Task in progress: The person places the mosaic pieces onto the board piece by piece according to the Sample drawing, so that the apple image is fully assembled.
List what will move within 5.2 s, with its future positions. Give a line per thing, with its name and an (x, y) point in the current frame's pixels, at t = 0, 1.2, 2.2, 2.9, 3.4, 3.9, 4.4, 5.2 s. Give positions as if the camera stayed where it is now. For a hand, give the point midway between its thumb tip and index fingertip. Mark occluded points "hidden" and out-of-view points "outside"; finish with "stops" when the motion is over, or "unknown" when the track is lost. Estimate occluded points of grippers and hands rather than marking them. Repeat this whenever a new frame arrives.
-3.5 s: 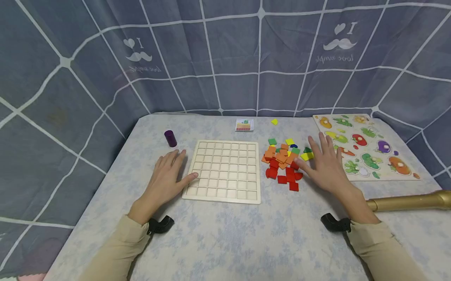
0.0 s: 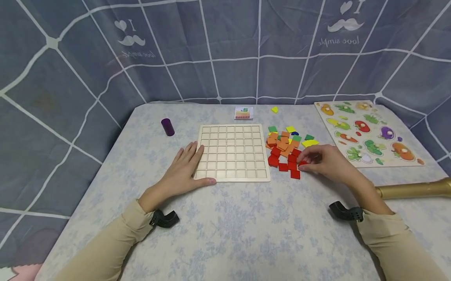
red quarter-circle mosaic piece: (302, 163) (251, 170) stops
red square mosaic piece: hidden hidden hidden (296, 153) (294, 149) (260, 163) (245, 172) (241, 174)
right hand: (297, 166) (248, 170) (288, 152) (294, 154) (291, 150) (260, 162) (242, 170) (242, 172)

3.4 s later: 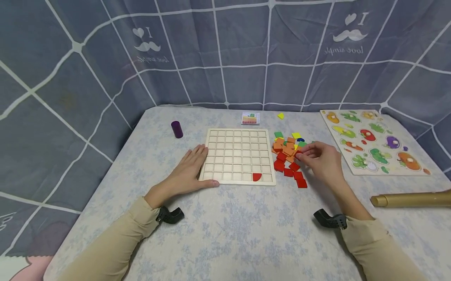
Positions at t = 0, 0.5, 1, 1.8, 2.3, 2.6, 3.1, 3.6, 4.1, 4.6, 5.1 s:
red square mosaic piece: (300, 154) (266, 167) (251, 175) (247, 176) stops
red square mosaic piece: hidden hidden hidden hidden hidden hidden hidden (287, 156) (285, 154) (270, 162) (256, 168)
right hand: (296, 155) (266, 165) (249, 172) (249, 174) (278, 158) (280, 156) (283, 155) (282, 156) (285, 154) (267, 161) (254, 169)

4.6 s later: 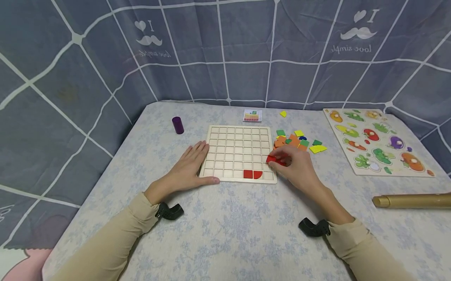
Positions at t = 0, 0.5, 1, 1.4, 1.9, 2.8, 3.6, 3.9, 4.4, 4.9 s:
red square mosaic piece: (271, 160) (257, 166) stops
red square mosaic piece: hidden hidden hidden (280, 163) (280, 163) (248, 165) stops
right hand: (269, 160) (255, 167) (262, 163) (274, 162) (272, 164) (243, 165) (279, 148) (282, 151) stops

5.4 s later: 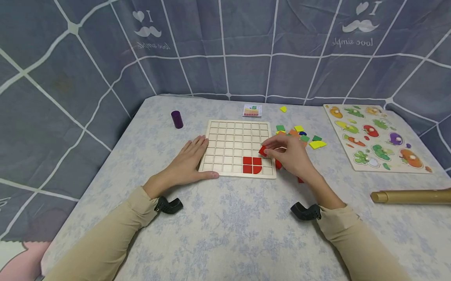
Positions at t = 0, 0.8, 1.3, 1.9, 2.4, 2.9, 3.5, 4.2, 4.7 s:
red square mosaic piece: (263, 151) (238, 167) stops
red square mosaic piece: hidden (280, 157) (280, 157) (280, 157) (280, 157) (280, 157) (278, 151) (253, 158) (239, 160)
right hand: (262, 149) (237, 166) (236, 169) (249, 159) (275, 152) (277, 157) (275, 149) (248, 158) (237, 161)

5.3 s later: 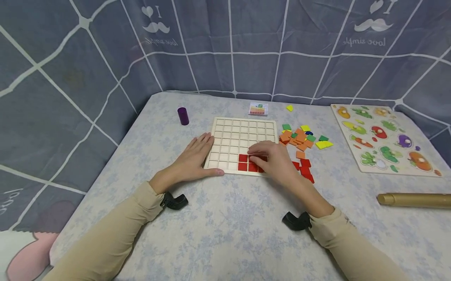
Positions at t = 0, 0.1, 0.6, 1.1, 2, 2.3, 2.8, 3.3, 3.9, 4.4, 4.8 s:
red quarter-circle mosaic piece: (295, 165) (295, 165) (295, 165) (295, 165) (293, 167) (294, 167) (282, 162) (240, 161) (214, 164) stops
right hand: (247, 156) (252, 156) (272, 165) (280, 164) (289, 167) (291, 168) (278, 161) (237, 159) (211, 161) (211, 166) (212, 166)

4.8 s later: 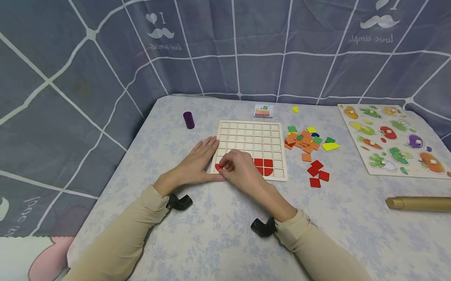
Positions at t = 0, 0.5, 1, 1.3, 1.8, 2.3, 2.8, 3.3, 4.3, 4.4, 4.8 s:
red square mosaic piece: (317, 165) (317, 165) (317, 165) (317, 164) (317, 164) (317, 157) (266, 159) (238, 166) stops
right hand: (217, 170) (223, 164) (282, 159) (308, 155) (312, 163) (310, 158) (263, 157) (235, 163) (270, 165) (284, 164) (314, 168)

